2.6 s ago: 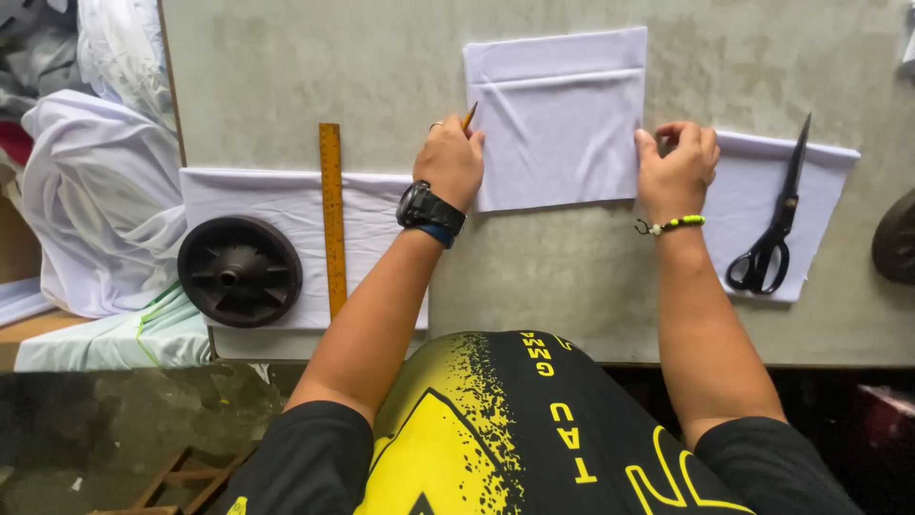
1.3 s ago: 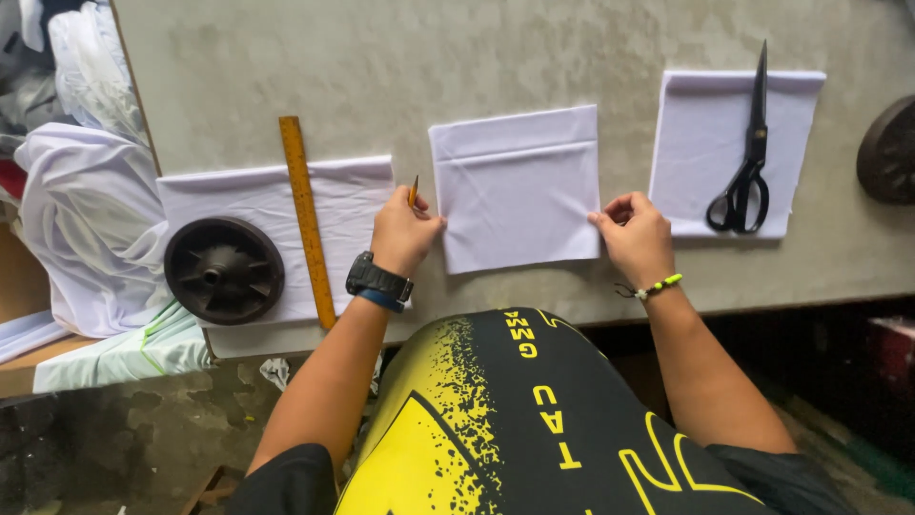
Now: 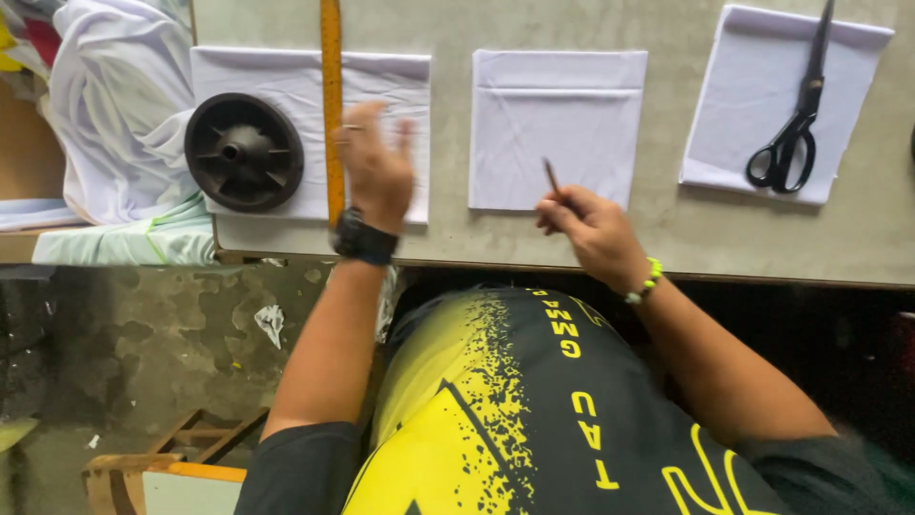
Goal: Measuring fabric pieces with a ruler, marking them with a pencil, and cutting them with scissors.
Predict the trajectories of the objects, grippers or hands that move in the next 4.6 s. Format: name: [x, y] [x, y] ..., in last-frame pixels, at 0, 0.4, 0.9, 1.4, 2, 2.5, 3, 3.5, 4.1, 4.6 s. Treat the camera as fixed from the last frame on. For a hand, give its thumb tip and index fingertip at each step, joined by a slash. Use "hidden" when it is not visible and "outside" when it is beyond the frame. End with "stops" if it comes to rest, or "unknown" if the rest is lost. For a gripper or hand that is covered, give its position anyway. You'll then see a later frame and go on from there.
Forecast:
orange wooden ruler: [333, 103] [386, 99] [436, 181] [465, 189] [459, 190] [461, 191] [470, 191] [464, 190] [464, 189] [456, 190]
yellow pencil: [555, 186] [593, 220] [596, 234] [587, 214] [598, 207] [615, 220] [616, 224] [617, 227] [612, 230] [611, 231]
left hand: [403, 118]/[383, 98] [367, 136]/[373, 123] [441, 190]/[443, 160] [468, 202]/[476, 173] [446, 192]/[464, 182] [456, 195]/[464, 183] [466, 194]/[474, 189] [461, 192]/[466, 189] [459, 191]/[465, 188] [453, 194]/[457, 188]
right hand: [545, 203]/[540, 209] [577, 237]/[569, 235] [581, 249]/[570, 243] [580, 226]/[570, 220] [596, 220]/[597, 187] [609, 216]/[603, 204] [611, 220]/[604, 210] [612, 224]/[605, 214] [606, 228]/[598, 217] [604, 228]/[595, 217]

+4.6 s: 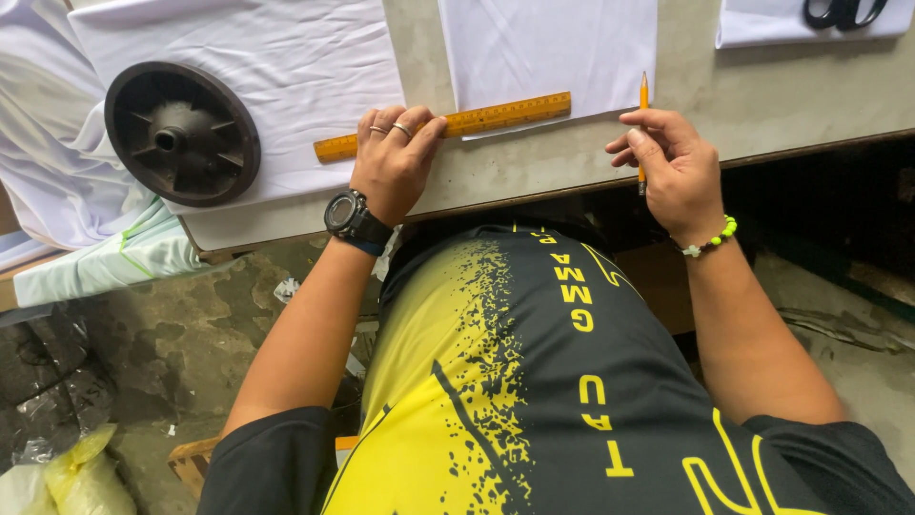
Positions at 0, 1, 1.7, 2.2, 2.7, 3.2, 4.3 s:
orange wooden ruler: [443, 126] [443, 126] [442, 126] [443, 125] [443, 125] [444, 123] outside
yellow pencil: [642, 134] [638, 135] [637, 136] [646, 127] [636, 128] [606, 126] outside
left hand: [441, 132]/[444, 123] [439, 131]/[444, 123] [439, 131]/[442, 122] [440, 131]/[446, 123] [433, 129]/[442, 123] [439, 126]/[446, 120] outside
right hand: [633, 132]/[620, 120] [630, 132]/[617, 121] [627, 134]/[615, 122] [620, 148]/[632, 107] [605, 116]/[621, 108] [586, 118]/[592, 115] outside

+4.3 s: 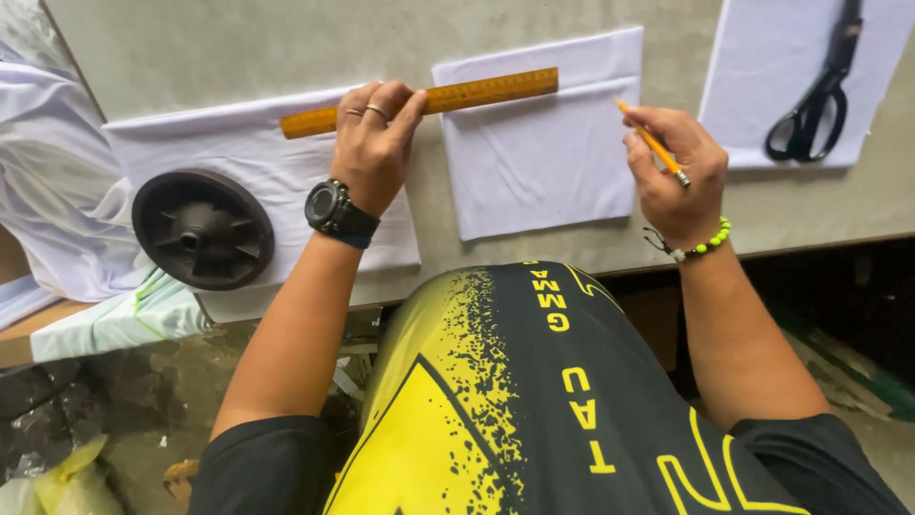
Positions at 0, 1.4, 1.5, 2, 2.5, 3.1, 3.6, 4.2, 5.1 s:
orange wooden ruler: [420, 103] [422, 95] [421, 95] [421, 97] [542, 150] [541, 159] [553, 170] [554, 163] [552, 162]
yellow pencil: [653, 143] [603, 101] [599, 99] [600, 93] [713, 172] [748, 215] [742, 217] [736, 212] [721, 210]
left hand: [412, 105]/[422, 95] [406, 102]/[424, 88] [408, 99]/[423, 87] [412, 97]/[422, 89] [544, 154]/[535, 141] [554, 216]/[541, 107] [556, 219]/[558, 116] stops
right hand: [636, 134]/[631, 115] [582, 93]/[577, 80] [577, 93]/[574, 82] [583, 86]/[575, 76] [687, 158]/[684, 150] [724, 203]/[722, 191] [717, 205]/[716, 195] [712, 201]/[713, 191] [720, 207]/[696, 188]

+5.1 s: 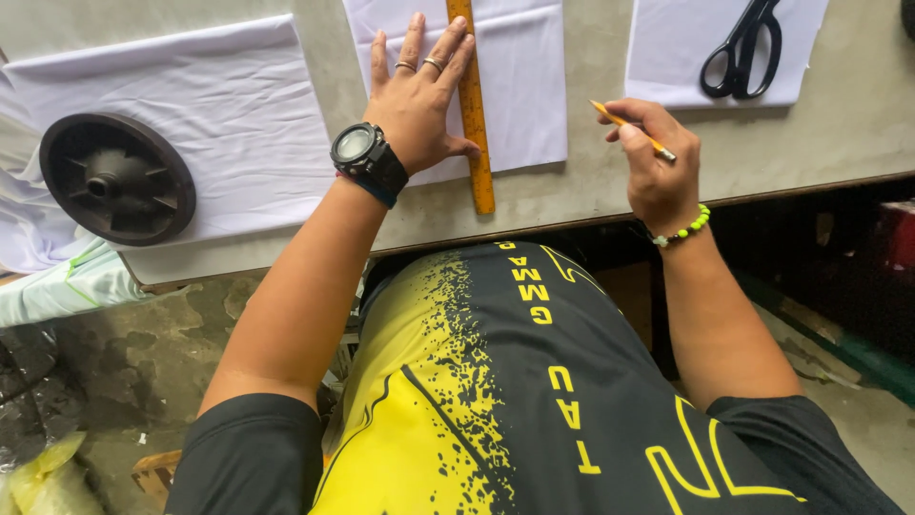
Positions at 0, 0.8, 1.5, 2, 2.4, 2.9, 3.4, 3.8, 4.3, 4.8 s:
orange wooden ruler: [470, 97] [469, 96] [468, 93] [467, 92] [468, 90] [470, 97] [460, 100] [397, 65] [397, 71] [293, 92]
yellow pencil: [633, 132] [553, 91] [520, 64] [472, 18] [473, 7] [485, 110] [559, 220] [670, 75] [732, 33] [732, 33]
black tailor's scissors: [751, 26] [751, 26] [751, 26] [751, 26] [751, 26] [751, 26] [751, 26] [751, 26] outside outside
left hand: [479, 156]/[470, 37] [478, 154]/[470, 37] [479, 153]/[469, 33] [479, 154]/[466, 35] [479, 153]/[467, 34] [482, 155]/[470, 36] [468, 151]/[457, 35] [425, 97]/[399, 112] [406, 91]/[384, 105] [312, 125]/[297, 154]
right hand: [630, 127]/[608, 110] [557, 87]/[555, 77] [523, 70]/[519, 55] [485, 25]/outside [484, 8]/outside [492, 109]/[486, 85] [567, 214]/[557, 192] [643, 105]/[652, 66] [718, 36]/[748, 5] [744, 61]/[761, 41]

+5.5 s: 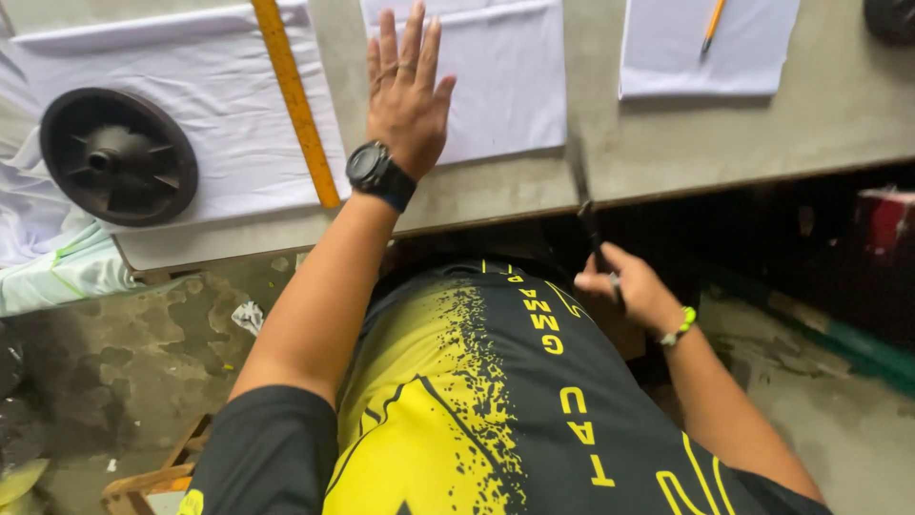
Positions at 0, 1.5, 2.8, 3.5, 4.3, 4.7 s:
black tailor's scissors: [586, 212] [503, 193] [501, 168] [497, 138] [490, 100] [488, 91]
right hand: [578, 281]/[592, 278] [494, 259]/[502, 268] [491, 234]/[502, 250] [488, 204]/[497, 223] [485, 171]/[488, 185] [484, 161]/[488, 178]

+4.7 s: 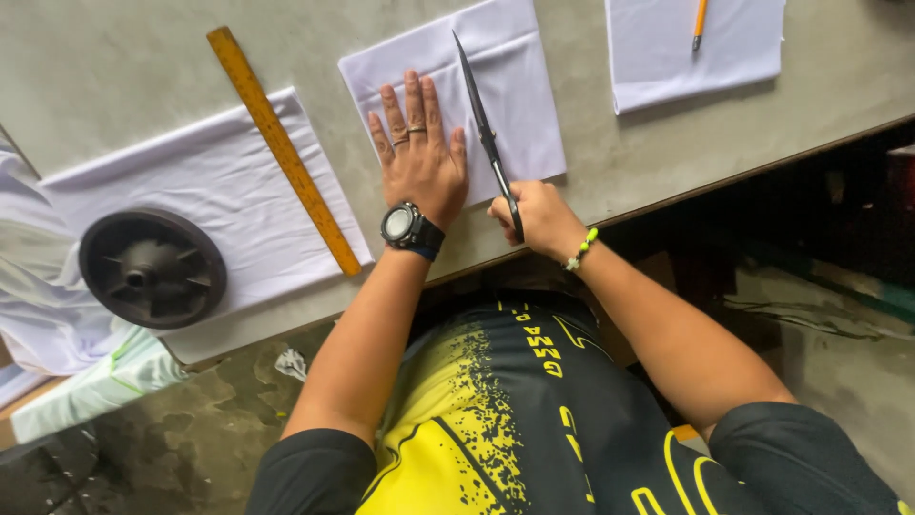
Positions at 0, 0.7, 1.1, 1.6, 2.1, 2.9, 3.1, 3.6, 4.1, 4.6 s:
black tailor's scissors: [488, 137] [480, 115] [478, 111] [565, 40] [535, 36] [633, 123] [664, 140] [693, 121] [618, 211] [522, 299]
folded white fabric piece: [456, 114] [456, 114] [456, 114] [456, 114] [428, 131] [358, 8] outside [355, 0] [437, 144] [433, 159]
narrow white fabric strip: hidden hidden hidden [517, 102] [511, 95] [575, 153] [559, 165] stops
left hand: [459, 129]/[425, 80] [463, 129]/[427, 79] [460, 129]/[427, 80] [456, 129]/[411, 76] [398, 169]/[382, 179] outside outside [436, 21]/[444, 30] [434, 238]/[439, 224] [447, 155]/[419, 102]
right hand: [497, 209]/[504, 224] [483, 186]/[498, 204] [481, 187]/[494, 203] [574, 124]/[600, 127] [547, 115]/[572, 112] [611, 185]/[645, 183] [637, 191]/[660, 180] [664, 170]/[675, 167] [623, 274]/[636, 273] [543, 363]/[544, 361]

